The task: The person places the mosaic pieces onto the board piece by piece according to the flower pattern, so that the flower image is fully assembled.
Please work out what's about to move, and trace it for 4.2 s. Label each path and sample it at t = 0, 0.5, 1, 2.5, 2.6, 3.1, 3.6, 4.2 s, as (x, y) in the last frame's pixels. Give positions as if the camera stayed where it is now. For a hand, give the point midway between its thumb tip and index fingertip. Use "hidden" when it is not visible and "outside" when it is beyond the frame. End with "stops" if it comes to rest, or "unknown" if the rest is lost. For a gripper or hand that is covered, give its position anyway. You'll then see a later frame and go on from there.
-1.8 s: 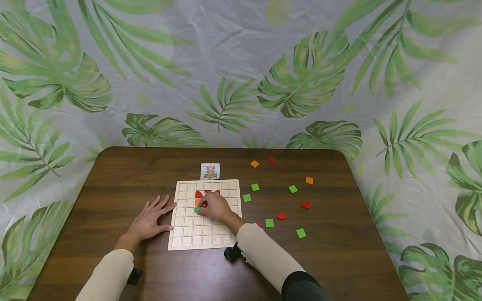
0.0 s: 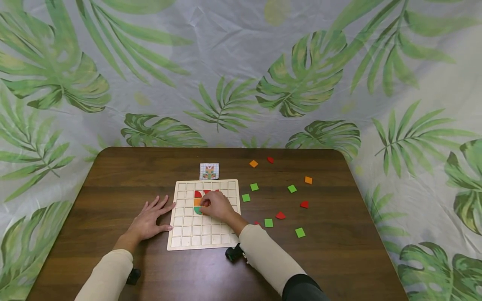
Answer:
green square tile: (246, 197) (245, 197) (245, 198) (245, 198) (245, 198) (238, 199) (218, 209) (208, 217)
right hand: (204, 207) (232, 195) (248, 194) (249, 197) (249, 197) (242, 198) (225, 207) (213, 214)

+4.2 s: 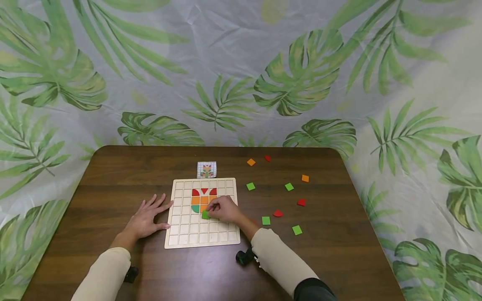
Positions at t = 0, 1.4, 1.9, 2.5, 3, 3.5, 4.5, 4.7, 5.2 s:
green square tile: (251, 186) (251, 186) (251, 186) (251, 186) (251, 186) (250, 186) (248, 191) (244, 193) (230, 204)
right hand: (211, 212) (208, 216) (210, 215) (241, 189) (251, 185) (253, 187) (252, 190) (249, 192) (235, 202)

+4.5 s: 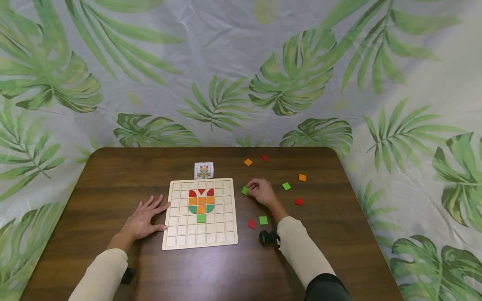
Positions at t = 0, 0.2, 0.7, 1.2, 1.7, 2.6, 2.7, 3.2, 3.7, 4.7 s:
green square tile: (245, 191) (241, 193) (227, 205) (211, 217) (204, 224) (201, 228) stops
right hand: (249, 189) (246, 192) (232, 203) (215, 215) (208, 221) (206, 226) (206, 226) (207, 225) (239, 211) (264, 219)

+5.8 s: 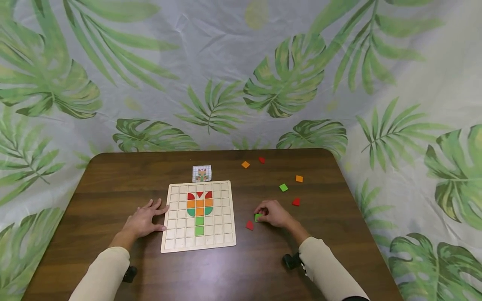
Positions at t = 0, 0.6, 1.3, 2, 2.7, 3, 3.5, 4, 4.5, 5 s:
green square tile: (258, 217) (242, 215) (210, 225) (199, 238) stops
right hand: (259, 216) (244, 213) (214, 222) (203, 233) (203, 237) (203, 237) (211, 227) (245, 210) (250, 221) (252, 225)

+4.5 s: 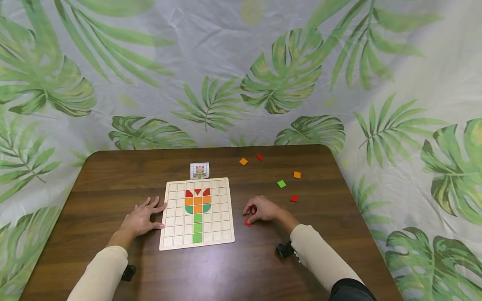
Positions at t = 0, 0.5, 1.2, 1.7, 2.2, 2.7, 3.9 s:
red quarter-circle tile: (247, 222) (247, 221) (249, 219) (249, 216) (240, 212) (230, 208) (210, 213)
right hand: (249, 218) (250, 222) (252, 222) (250, 220) (241, 216) (232, 209) (213, 210)

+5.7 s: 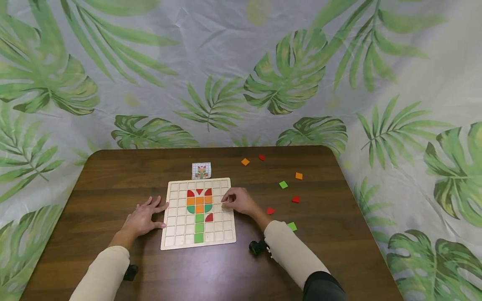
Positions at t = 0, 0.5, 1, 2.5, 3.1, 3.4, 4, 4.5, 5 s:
green square tile: (283, 185) (283, 184) (283, 184) (274, 188) (249, 195) (236, 200) (220, 210) (217, 215) (217, 217)
right hand: (226, 203) (273, 183) (285, 183) (277, 185) (252, 192) (240, 198) (223, 208) (221, 212) (220, 214)

